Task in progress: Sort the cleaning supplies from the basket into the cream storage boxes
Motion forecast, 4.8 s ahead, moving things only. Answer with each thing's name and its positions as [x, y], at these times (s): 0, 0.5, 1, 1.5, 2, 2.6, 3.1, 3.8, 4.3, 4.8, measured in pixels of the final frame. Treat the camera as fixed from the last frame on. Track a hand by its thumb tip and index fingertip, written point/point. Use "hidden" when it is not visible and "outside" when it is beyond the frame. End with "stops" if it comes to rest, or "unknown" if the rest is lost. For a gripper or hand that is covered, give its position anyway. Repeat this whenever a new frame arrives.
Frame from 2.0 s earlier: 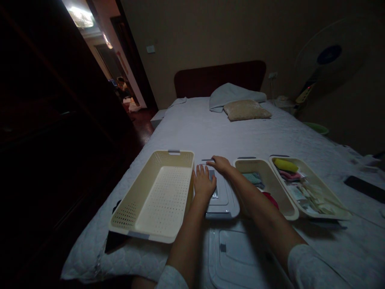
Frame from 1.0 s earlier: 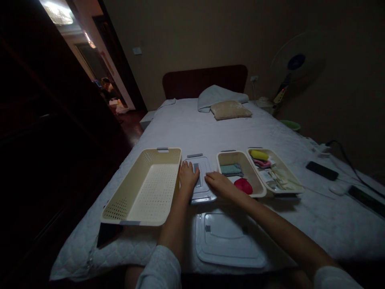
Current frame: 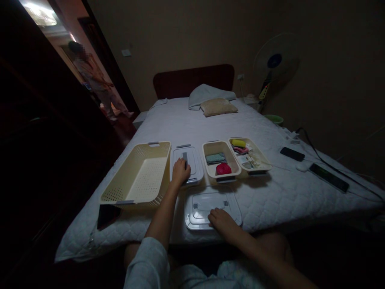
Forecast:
white plastic lid with grey handle: [213, 210] [217, 201] [218, 202] [218, 192] [231, 165] [221, 151] [218, 154] [218, 158] stops
left hand: [188, 166]/[187, 161] [195, 168]/[195, 168] [205, 219]/[207, 210] [205, 198]/[205, 195] [205, 161]/[200, 153] [209, 155]/[206, 153] [207, 158]/[204, 159] stops
right hand: [212, 225]/[211, 221] [220, 209]/[219, 208] [222, 208]/[221, 207] [227, 199]/[223, 193] [251, 161]/[250, 153] [235, 145]/[233, 143] [232, 150]/[231, 147] [231, 153]/[230, 152] [235, 151]/[234, 148] [242, 171]/[242, 168]

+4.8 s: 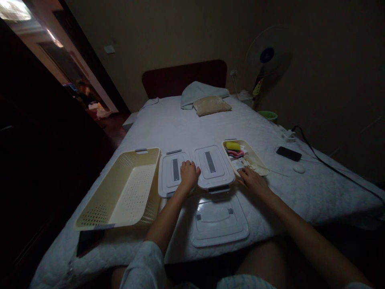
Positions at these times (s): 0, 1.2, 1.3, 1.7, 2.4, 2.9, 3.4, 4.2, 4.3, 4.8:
left hand: [198, 168]/[195, 167] [199, 167]/[196, 167] [200, 167]/[196, 166] [198, 151]/[197, 148] [195, 151]/[196, 150] [209, 154]/[206, 151] stops
right hand: [238, 179]/[238, 175] [242, 177]/[242, 176] [241, 172]/[240, 170] [223, 147]/[223, 144] [219, 146]/[218, 146] [219, 147]/[217, 147] [215, 191]/[214, 182] [217, 191]/[216, 185] [217, 190]/[218, 186] [217, 165]/[218, 166]

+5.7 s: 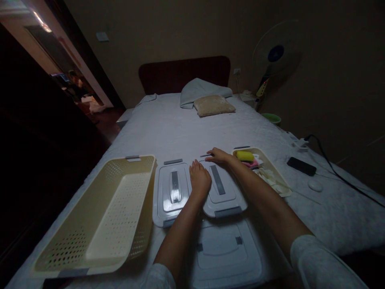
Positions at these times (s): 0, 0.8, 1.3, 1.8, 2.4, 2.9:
white plastic lid with grey handle: [224, 254] [224, 254] [224, 254] [223, 250] [237, 258] [330, 237]
left hand: [205, 169]/[201, 163] [206, 170]/[201, 163] [208, 177]/[209, 171] [215, 241]/[212, 234] [221, 253]/[213, 234] [247, 207]/[241, 198]
right hand: [206, 160]/[207, 156] [212, 165]/[211, 158] [238, 205]/[232, 194] [249, 237]/[248, 224] [265, 257]/[262, 238] outside

